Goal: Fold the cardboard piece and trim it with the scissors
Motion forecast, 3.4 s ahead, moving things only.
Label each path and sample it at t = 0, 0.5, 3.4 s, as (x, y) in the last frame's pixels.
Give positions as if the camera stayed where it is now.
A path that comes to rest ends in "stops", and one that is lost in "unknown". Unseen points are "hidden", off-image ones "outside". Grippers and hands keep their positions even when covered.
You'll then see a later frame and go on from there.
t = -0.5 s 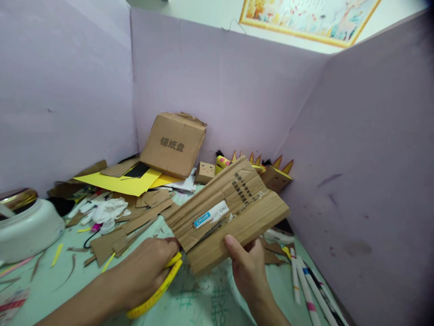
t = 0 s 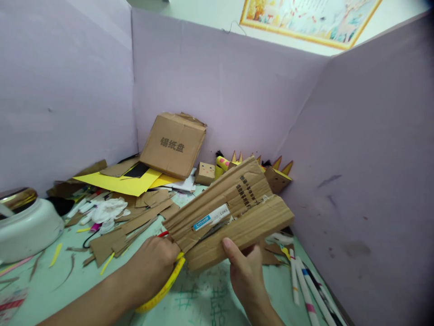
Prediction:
brown cardboard piece with label: (229, 216) (225, 215) (219, 222)

